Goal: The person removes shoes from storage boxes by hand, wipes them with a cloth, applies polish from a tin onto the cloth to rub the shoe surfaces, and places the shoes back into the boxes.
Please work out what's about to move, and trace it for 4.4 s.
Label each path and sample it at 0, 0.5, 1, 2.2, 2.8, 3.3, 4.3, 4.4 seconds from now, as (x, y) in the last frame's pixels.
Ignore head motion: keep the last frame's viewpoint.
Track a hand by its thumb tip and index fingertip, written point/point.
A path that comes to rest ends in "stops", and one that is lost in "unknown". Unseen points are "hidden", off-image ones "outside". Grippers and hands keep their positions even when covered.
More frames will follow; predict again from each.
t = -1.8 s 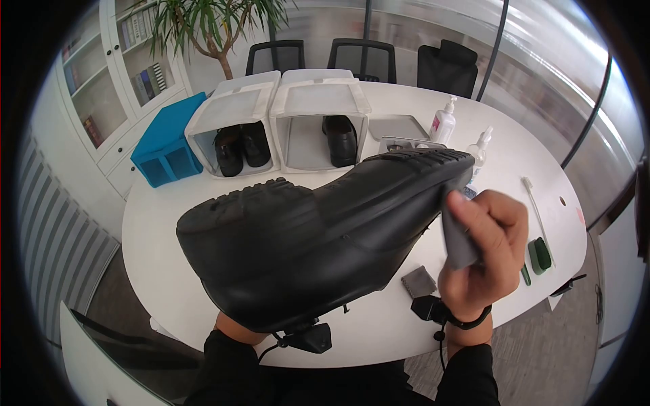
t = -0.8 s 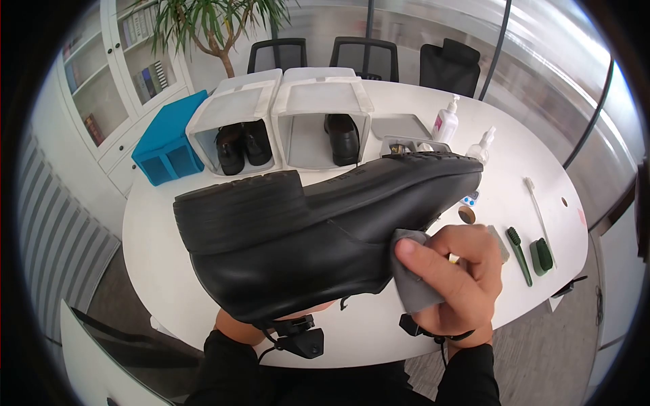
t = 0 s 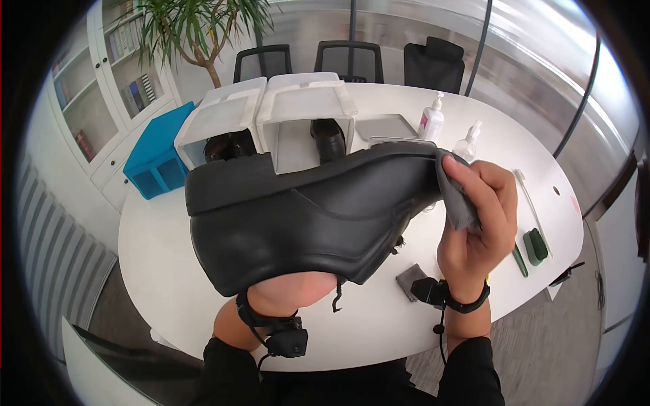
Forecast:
matte black leather shoe: hidden (313, 189) (304, 180) (297, 201) (329, 185) (341, 175) (283, 170) (283, 173)
grey polishing cloth: (456, 197) (451, 176) (442, 170) (380, 257) (358, 298) (374, 311) (371, 327) (372, 331)
right hand: (448, 209)/(442, 165) (450, 194)/(443, 149) (443, 187)/(436, 148) (391, 256)/(365, 221) (361, 292)/(333, 269) (371, 302)/(354, 283) (386, 312)/(375, 292) (382, 318)/(381, 299)

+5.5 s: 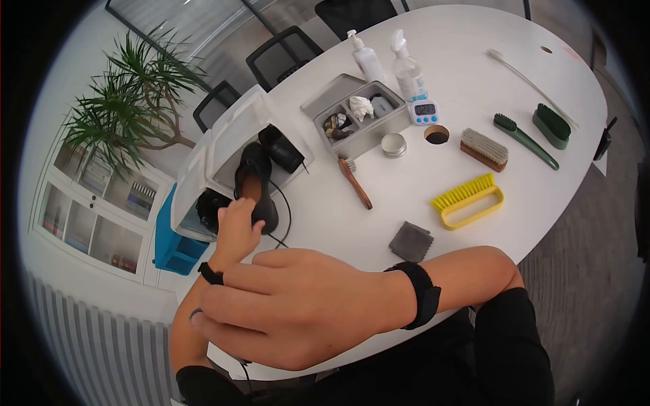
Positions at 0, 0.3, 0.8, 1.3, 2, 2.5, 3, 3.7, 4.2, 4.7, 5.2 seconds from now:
matte black leather shoe: (255, 183) (252, 168) stops
grey polishing cloth: (196, 314) (222, 344) (221, 335) (249, 332) (243, 325) hidden hidden hidden hidden hidden (246, 376)
left hand: (259, 223)/(254, 206) (254, 182)/(245, 167) (275, 204)/(267, 185) (229, 224)/(216, 208) (227, 211)/(216, 198) (228, 299)/(210, 272) (271, 302)/(273, 294) unknown
right hand: (244, 331)/(216, 316) (248, 335)/(229, 323) (250, 326)/(204, 315) (270, 321)/(223, 317) (284, 308)/(206, 311) (248, 322)/(233, 312) (244, 322)/(240, 314) unknown

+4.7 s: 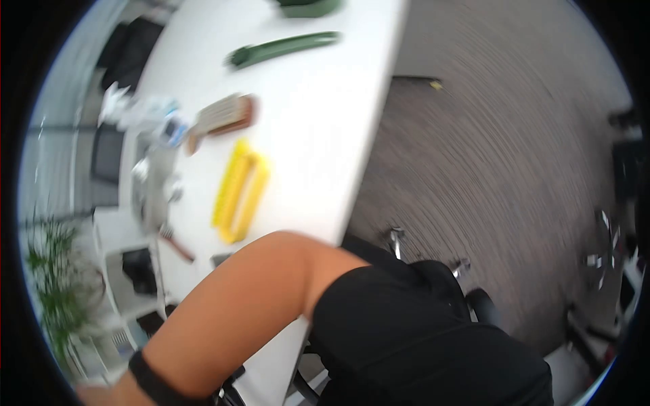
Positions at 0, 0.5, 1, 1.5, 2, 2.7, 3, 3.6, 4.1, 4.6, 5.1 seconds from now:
glossy black leather shoe: hidden hidden hidden (150, 335) (177, 321) (189, 321) (186, 320) (183, 320) (181, 316) (180, 314) (176, 323)
grey polishing cloth: hidden outside outside outside (125, 337) (153, 194) (164, 184) (136, 227) (120, 309) (130, 332) (121, 347)

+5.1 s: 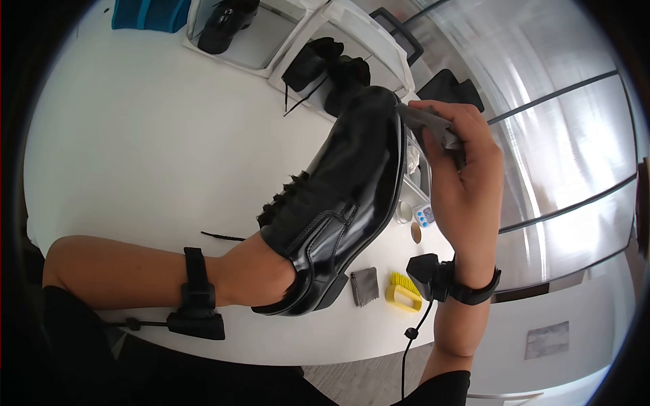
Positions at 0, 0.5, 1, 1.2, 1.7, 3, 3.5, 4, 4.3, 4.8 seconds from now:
grey polishing cloth: (431, 127) (426, 138) (448, 157) (442, 147) (442, 174) (459, 146) (421, 193) (383, 270) (432, 235) (386, 248)
right hand: (436, 145)/(420, 112) (424, 150)/(414, 117) (449, 178)/(435, 136) (451, 169)/(429, 123) (458, 197)/(424, 154) (477, 173)/(447, 120) (443, 214)/(410, 163) (409, 280)/(374, 241) (447, 260)/(417, 208) (407, 263)/(379, 218)

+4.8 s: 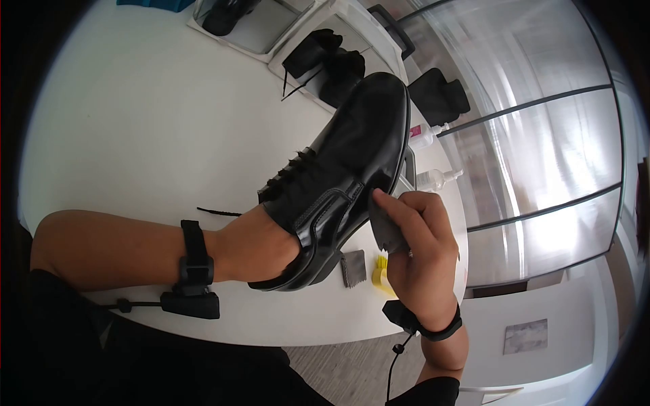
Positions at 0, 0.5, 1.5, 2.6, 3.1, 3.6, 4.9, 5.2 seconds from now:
grey polishing cloth: (385, 225) (373, 262) (387, 240) (366, 253) (388, 241) (356, 267) (359, 266) (398, 233)
left hand: (300, 244)/(325, 216) (300, 248)/(324, 219) (297, 248)/(323, 218) (297, 253)/(315, 222) (300, 248)/(320, 217) (298, 248)/(303, 222) (299, 250)/(303, 221) (301, 249)/(323, 211)
right hand: (403, 241)/(381, 196) (396, 270)/(370, 228) (404, 253)/(385, 211) (386, 260)/(363, 224) (401, 256)/(388, 212) (379, 272)/(355, 237) (377, 275)/(357, 237) (410, 254)/(396, 208)

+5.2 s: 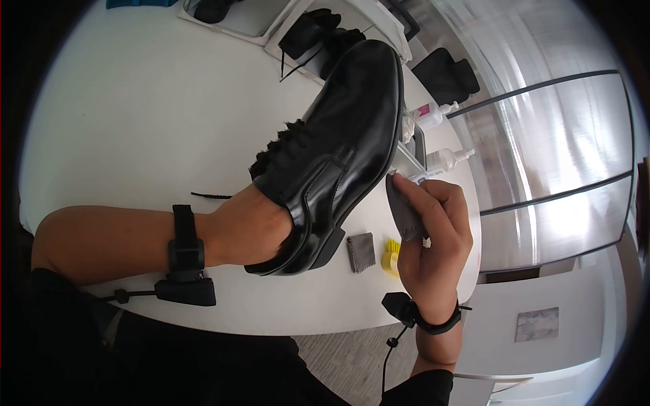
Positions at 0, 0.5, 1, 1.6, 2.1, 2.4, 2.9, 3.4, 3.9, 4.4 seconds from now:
grey polishing cloth: (404, 211) (384, 217) (383, 236) (358, 241) (375, 211) (354, 240) (354, 246) (326, 220) (325, 274) (333, 246)
left hand: (302, 231)/(323, 190) (297, 227)/(300, 205) (301, 230)/(310, 195) (298, 231)/(304, 204) (295, 228)/(303, 205) (295, 229)/(297, 211) (298, 233)/(316, 190) (289, 228)/(292, 210) (294, 234)/(319, 194) (294, 224)/(298, 208)
right hand: (418, 234)/(400, 183) (400, 230)/(380, 185) (394, 250)/(375, 204) (379, 250)/(352, 208) (393, 228)/(369, 178) (374, 250)/(347, 206) (373, 257)/(347, 209) (353, 231)/(323, 181) (352, 279)/(321, 243) (354, 257)/(324, 213)

